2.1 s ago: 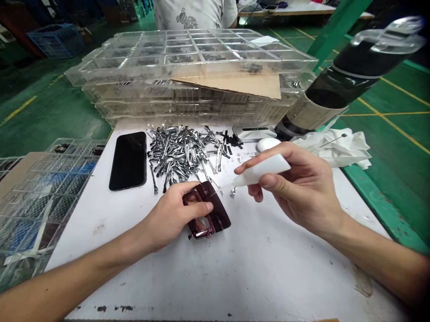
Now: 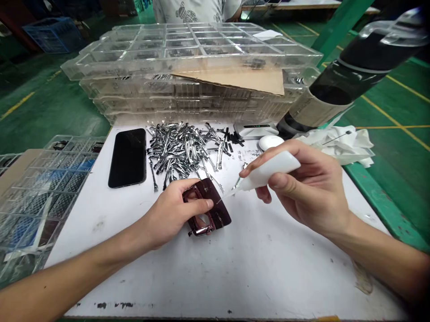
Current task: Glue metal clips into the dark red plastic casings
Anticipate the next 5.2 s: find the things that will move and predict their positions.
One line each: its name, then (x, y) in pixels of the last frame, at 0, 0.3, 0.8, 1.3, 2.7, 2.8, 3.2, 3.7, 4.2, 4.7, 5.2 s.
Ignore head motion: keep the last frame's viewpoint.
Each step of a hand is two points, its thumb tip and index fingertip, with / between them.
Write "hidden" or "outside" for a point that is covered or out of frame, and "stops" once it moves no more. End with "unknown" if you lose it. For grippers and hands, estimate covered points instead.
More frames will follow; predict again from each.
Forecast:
small white glue bottle: (271, 171) (268, 173) (298, 148) outside (290, 189) (295, 189) (304, 194) (299, 201) (295, 202) (294, 203) hidden
thin metal needle tool: (336, 139) (336, 139) hidden hidden (242, 189) (245, 190) (249, 193) (250, 202) (248, 203) (248, 203) (412, 117)
right hand: (270, 176)/(264, 166) (265, 179)/(258, 168) (288, 155)/(296, 148) (414, 142)/(402, 140) (258, 183)/(258, 186) (261, 184)/(262, 186) (265, 188)/(265, 190) (264, 195)/(263, 203) (261, 196)/(260, 202) (260, 197)/(260, 201) outside

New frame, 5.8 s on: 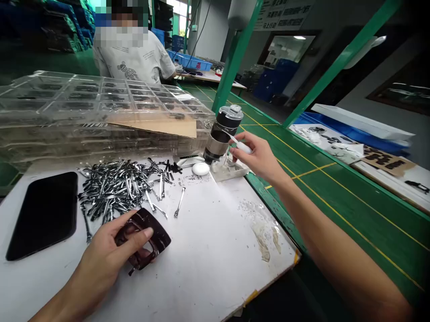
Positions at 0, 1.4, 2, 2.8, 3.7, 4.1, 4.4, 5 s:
dark red plastic casing: (143, 239) (141, 197) (156, 212) (166, 225) (157, 213) (159, 214) (158, 214) (161, 220)
small white glue bottle: (244, 148) hidden (189, 216) (185, 227) (200, 195) (198, 195) (194, 198) (192, 197)
long chrome metal clip: (179, 202) (182, 192) hidden hidden (165, 215) (165, 216) (163, 215) (165, 218)
left hand: (156, 230)/(150, 228) (132, 199)/(133, 189) (158, 228)/(160, 207) (168, 250)/(176, 232) (146, 225)/(154, 210) (144, 226)/(153, 212) (141, 224)/(151, 211) (135, 234)/(148, 202)
right hand: (231, 149)/(232, 142) (177, 216)/(176, 213) (172, 226)/(168, 227) (172, 241)/(177, 231) (179, 205)/(181, 203) (177, 204)/(181, 197) (178, 204)/(185, 211) (180, 203)/(189, 211)

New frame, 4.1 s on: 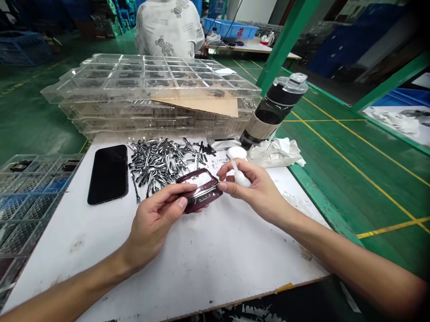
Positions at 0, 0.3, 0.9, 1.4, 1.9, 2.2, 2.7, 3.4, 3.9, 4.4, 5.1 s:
dark red plastic casing: (200, 191) (199, 190) (203, 196) (198, 229) (183, 208) stops
small white glue bottle: (241, 178) (236, 181) (236, 179) (214, 206) (230, 165) (224, 157) (216, 163) (214, 164) (211, 175) (207, 184) (238, 171)
left hand: (186, 198)/(195, 187) (184, 196)/(193, 186) (180, 203)/(192, 177) (193, 222)/(209, 216) (193, 205)/(187, 201) (192, 206)/(188, 202) (192, 206)/(188, 201) (188, 210)/(187, 201) (190, 206)/(188, 201) stops
right hand: (218, 184)/(220, 178) (219, 184)/(224, 192) (223, 183)/(230, 192) (206, 207)/(210, 211) (219, 164)/(219, 161) (221, 153)/(217, 159) (217, 158)/(214, 164) (216, 159)/(213, 164) (215, 170)/(210, 174) (211, 182)/(205, 184) (235, 176)/(245, 166)

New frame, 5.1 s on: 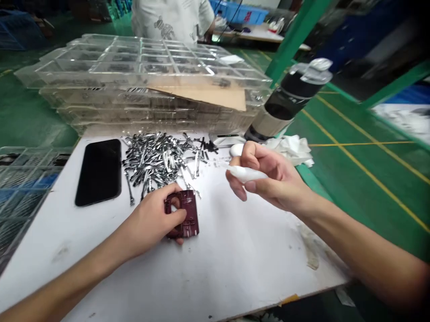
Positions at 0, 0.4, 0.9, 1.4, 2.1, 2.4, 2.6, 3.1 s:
small white glue bottle: (247, 174) (334, 150) (389, 126) (242, 190) (247, 196) (241, 207) (240, 209) (238, 210)
thin metal needle tool: hidden hidden hidden (209, 190) (213, 202) (210, 217) (208, 217) (207, 219)
right hand: (244, 181)/(255, 168) (297, 145)/(301, 138) (328, 113)/(335, 118) (220, 185)/(222, 187) (228, 194)/(229, 195) (219, 210)/(219, 210) (216, 213)/(216, 213) (215, 214)/(214, 215)

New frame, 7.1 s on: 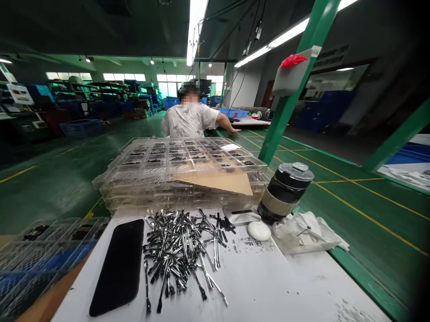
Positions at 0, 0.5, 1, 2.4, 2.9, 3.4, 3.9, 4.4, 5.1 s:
dark red plastic casing: hidden hidden (16, 253) outside (212, 289) (212, 289) (214, 286) (214, 285) (219, 295)
small white glue bottle: hidden hidden hidden outside (284, 317) (277, 293) (272, 275) (285, 304) outside
small black clip: hidden hidden hidden hidden hidden hidden (244, 282) (250, 276) (251, 311)

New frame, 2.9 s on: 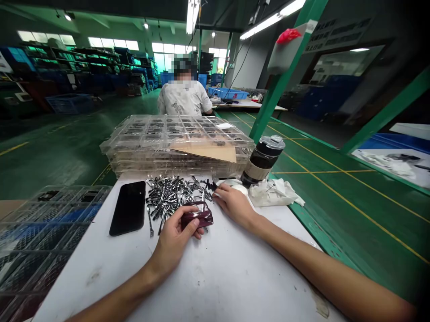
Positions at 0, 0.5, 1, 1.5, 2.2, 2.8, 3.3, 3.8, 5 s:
dark red plastic casing: (198, 216) (198, 216) (199, 214) (199, 214) (202, 218) (210, 231) (208, 231) (203, 223) (204, 222)
small white glue bottle: (242, 227) (241, 218) (241, 210) (244, 221) (251, 244) (254, 272) (252, 261) (238, 237) (237, 232)
small black clip: hidden hidden (221, 215) (227, 215) (221, 221) (219, 233) (218, 234) (211, 225) hidden
left hand: (199, 216)/(199, 210) (199, 217)/(197, 212) (201, 221)/(198, 209) (201, 220)/(198, 209) (205, 225)/(203, 214) (212, 240)/(214, 226) (212, 239)/(213, 226) (207, 234)/(207, 220) (208, 239)/(210, 220)
right hand: (216, 196)/(215, 200) (219, 197)/(217, 199) (224, 211)/(224, 209) (232, 213)/(233, 215) (236, 228)/(223, 224) (234, 248)/(226, 251) (232, 240)/(222, 241) (235, 232)/(214, 224) (214, 232)/(214, 233)

